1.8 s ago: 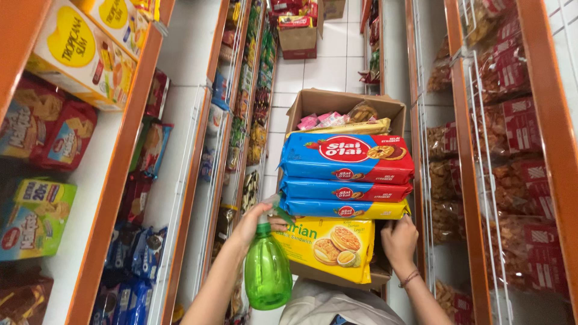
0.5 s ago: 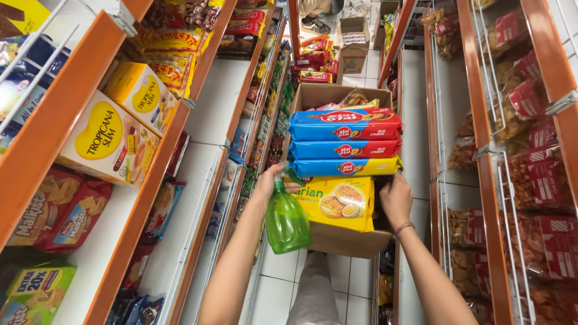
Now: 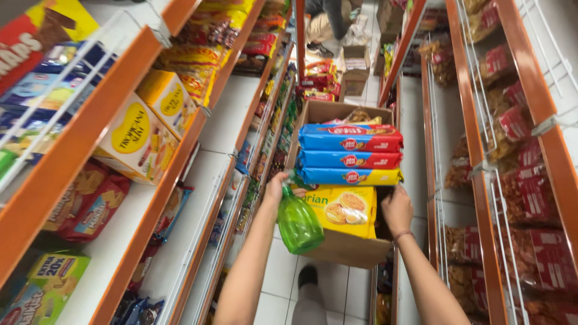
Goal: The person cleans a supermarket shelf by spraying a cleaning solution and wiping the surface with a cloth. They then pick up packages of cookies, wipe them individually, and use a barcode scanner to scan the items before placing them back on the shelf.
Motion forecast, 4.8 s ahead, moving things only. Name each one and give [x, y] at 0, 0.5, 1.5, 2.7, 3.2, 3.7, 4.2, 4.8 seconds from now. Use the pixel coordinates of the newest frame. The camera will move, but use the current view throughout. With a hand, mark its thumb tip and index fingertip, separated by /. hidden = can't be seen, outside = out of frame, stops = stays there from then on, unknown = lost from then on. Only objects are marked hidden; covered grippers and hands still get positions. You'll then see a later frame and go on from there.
cardboard box of cookie packs: [347, 181] [340, 184] [332, 158] stops
green spray bottle: [298, 219] [288, 220] [115, 90] outside outside outside hidden hidden
left hand: [285, 173]/[296, 179] [266, 178]/[277, 171] outside/[19, 1] outside outside unknown
right hand: [391, 195]/[392, 187] [428, 186]/[430, 181] [142, 150]/[144, 83] [31, 205]/[18, 112] [2, 299]/outside outside outside unknown

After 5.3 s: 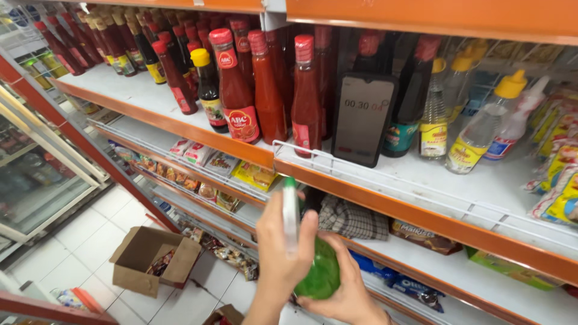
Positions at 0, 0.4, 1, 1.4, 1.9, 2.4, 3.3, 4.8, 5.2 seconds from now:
green spray bottle: [313, 257] [344, 290] outside outside outside outside outside [302, 321] [265, 293]
left hand: [312, 212]/[300, 196] [353, 242]/[346, 233] [529, 310]/[496, 285] outside outside outside outside [297, 272]/[298, 272] [235, 297]/[234, 259]
right hand: [301, 300]/[321, 234] [330, 323]/[350, 265] outside/[476, 317] outside outside outside outside outside/[307, 302] outside/[268, 280]

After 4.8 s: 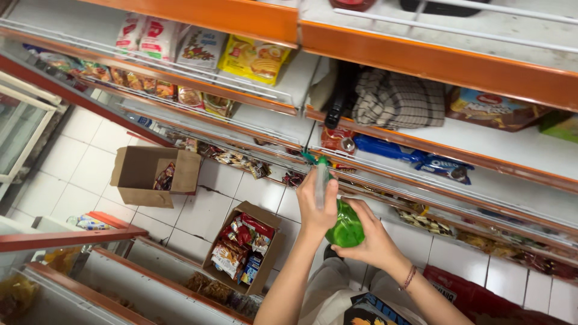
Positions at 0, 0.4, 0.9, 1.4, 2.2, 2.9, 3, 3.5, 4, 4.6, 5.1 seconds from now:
green spray bottle: [341, 219] [296, 203] [197, 96] [197, 75] [221, 79] stops
olive-grey cloth: [321, 92] [321, 92] [321, 92] [321, 92] [321, 92] [328, 168] [328, 170] [399, 174] [493, 230] outside outside
left hand: [335, 178]/[334, 175] [275, 223]/[260, 180] [159, 145]/[168, 139] [206, 113]/[214, 108] [287, 114]/[283, 112] [254, 167]/[268, 169] [260, 174]/[274, 178] [347, 171]/[343, 173] [551, 281]/[566, 188] unknown
right hand: [335, 249]/[343, 200] [307, 230]/[298, 189] [253, 193]/[253, 167] [269, 187]/[270, 166] [306, 148]/[295, 127] [361, 144]/[334, 138] [374, 140]/[335, 141] [426, 196]/[433, 157] [535, 245]/[539, 213] outside unknown

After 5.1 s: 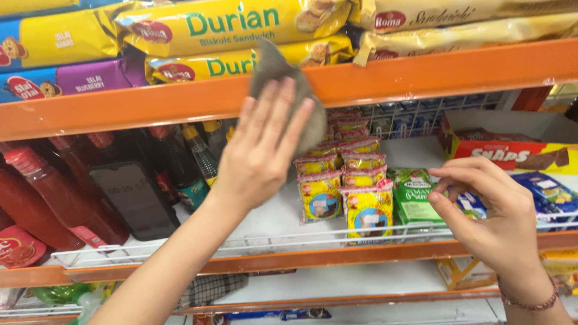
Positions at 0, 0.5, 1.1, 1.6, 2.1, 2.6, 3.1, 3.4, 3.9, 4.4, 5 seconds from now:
olive-grey cloth: [287, 95] [477, 63] outside outside [411, 69] [186, 93] outside [37, 80] [32, 92] [95, 56] [71, 112]
left hand: [284, 136]/[305, 94] [452, 125]/[498, 78] outside outside [394, 130]/[425, 86] [162, 154]/[182, 108] outside outside outside/[15, 128] [74, 125]/[47, 70] [35, 140]/[17, 99]
right hand: [434, 195]/[436, 173] [515, 166]/[521, 144] outside outside [438, 174]/[436, 156] [283, 198]/[274, 174] [176, 152]/[152, 136] [199, 127]/[176, 101] [208, 122]/[179, 90] [223, 124]/[217, 109] [225, 135]/[224, 120]

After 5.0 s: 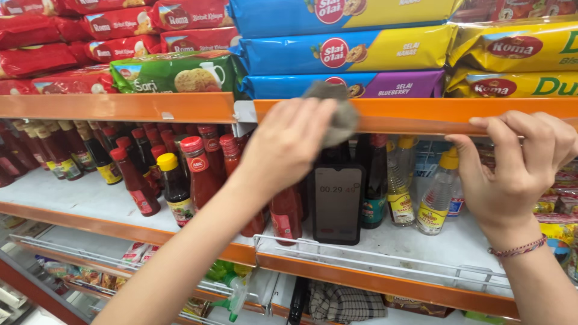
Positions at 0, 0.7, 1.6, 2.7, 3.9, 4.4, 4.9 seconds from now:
olive-grey cloth: [331, 110] [554, 95] outside outside outside outside outside
left hand: [323, 131]/[335, 97] [558, 141]/outside outside outside outside outside outside
right hand: [462, 147]/[479, 134] outside outside outside outside outside outside

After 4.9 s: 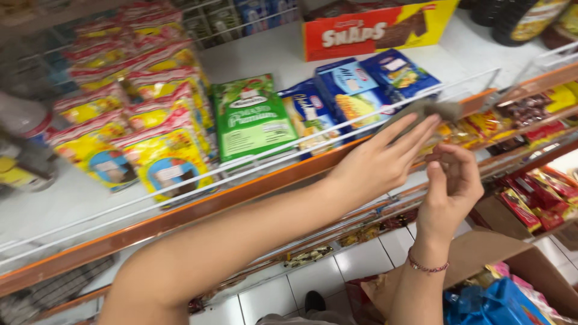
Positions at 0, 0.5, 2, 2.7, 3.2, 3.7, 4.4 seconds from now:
olive-grey cloth: [424, 116] [209, 205] [18, 280] [129, 251] [330, 157] [474, 109] [205, 211]
left hand: [394, 162]/[423, 129] [206, 228]/[215, 209] [32, 309]/[23, 285] [121, 280]/[127, 258] [313, 200]/[327, 162] [460, 151]/[476, 111] [213, 237]/[211, 210]
right hand: [433, 160]/[441, 148] [243, 226]/[246, 215] [80, 305]/[80, 300] [163, 267]/[165, 259] [346, 224]/[352, 221] [443, 217]/[447, 213] [269, 215]/[267, 207]

